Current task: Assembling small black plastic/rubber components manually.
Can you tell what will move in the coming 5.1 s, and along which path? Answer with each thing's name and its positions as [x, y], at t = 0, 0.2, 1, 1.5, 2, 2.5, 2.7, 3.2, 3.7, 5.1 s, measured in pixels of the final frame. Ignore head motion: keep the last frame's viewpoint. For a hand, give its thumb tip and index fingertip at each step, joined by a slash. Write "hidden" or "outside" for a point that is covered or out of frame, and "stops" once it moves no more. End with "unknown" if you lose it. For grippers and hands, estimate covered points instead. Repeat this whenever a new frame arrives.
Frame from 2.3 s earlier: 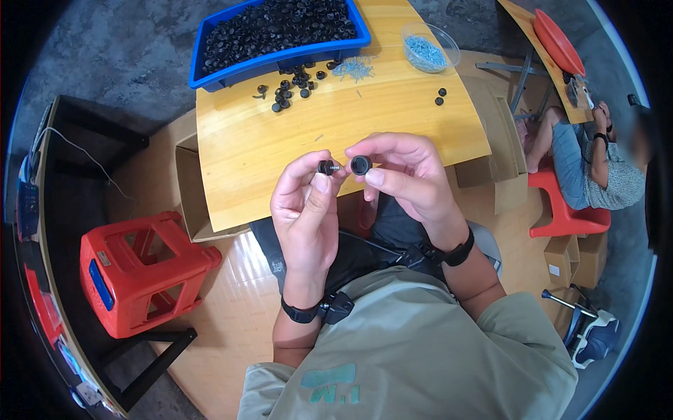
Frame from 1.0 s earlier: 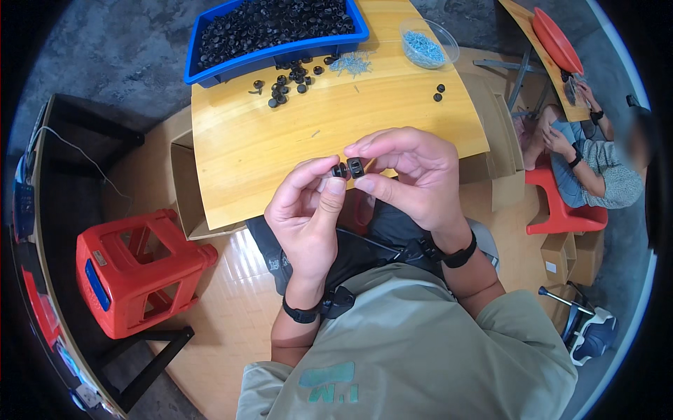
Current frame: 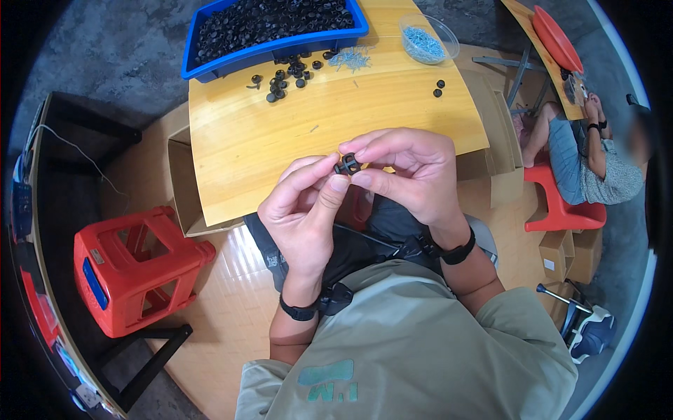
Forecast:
round black plastic cap: [351, 163] [351, 165] [348, 165] [349, 159] [260, 161] hidden hidden hidden hidden [257, 150]
left hand: [341, 178]/[329, 153] [341, 180]/[332, 154] [343, 178]/[339, 154] [343, 171]/[336, 150] [269, 157]/[261, 157] [272, 98]/[257, 91] [277, 104]/[264, 97] [275, 79]/[276, 73] [283, 83]/[281, 83] [310, 136]/[301, 123]
right hand: [361, 179]/[358, 156] [362, 180]/[360, 164] [359, 175]/[359, 160] [352, 169]/[355, 151] [343, 158]/[340, 146] [318, 129]/[318, 123] [319, 130]/[321, 129] [329, 131]/[325, 130] [329, 116]/[326, 113] [332, 131]/[326, 126]

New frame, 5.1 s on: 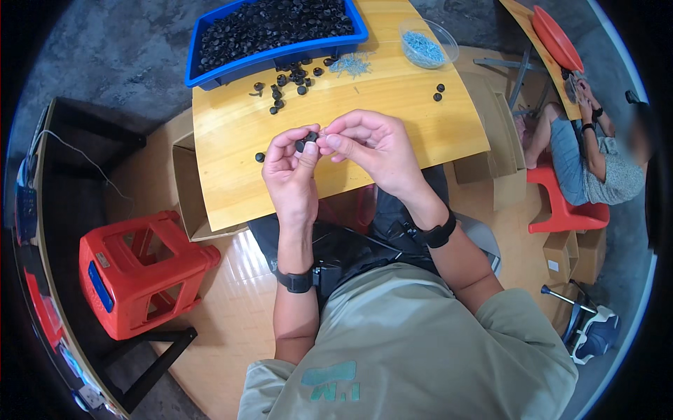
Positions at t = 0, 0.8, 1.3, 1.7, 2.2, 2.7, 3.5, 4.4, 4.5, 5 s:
round black plastic cap: [301, 145] [317, 154] [320, 153] [326, 156] [326, 160] [330, 165] [308, 156] [320, 158] [321, 158] [313, 148]
black plastic plunger: [312, 136] [328, 145] [334, 145] [335, 149] [338, 153] [333, 150] [326, 146] [338, 138] [339, 138] [342, 143]
small metal spring: [321, 134] hidden hidden hidden hidden hidden hidden hidden hidden [334, 142]
left hand: [311, 143]/[302, 130] [334, 152]/[325, 132] [337, 152]/[328, 131] [336, 156]/[335, 133] [338, 160]/[336, 134] [345, 164]/[345, 139] [329, 156]/[314, 132] [343, 157]/[323, 127] [344, 156]/[324, 125] [317, 143]/[311, 126]
right hand: [332, 138]/[326, 133] [342, 145]/[341, 141] [347, 145]/[346, 146] [347, 147]/[348, 149] [347, 153]/[354, 146] [346, 159]/[349, 147] [345, 160]/[338, 143] [347, 148]/[347, 130] [349, 147]/[349, 130] [351, 151]/[349, 131]

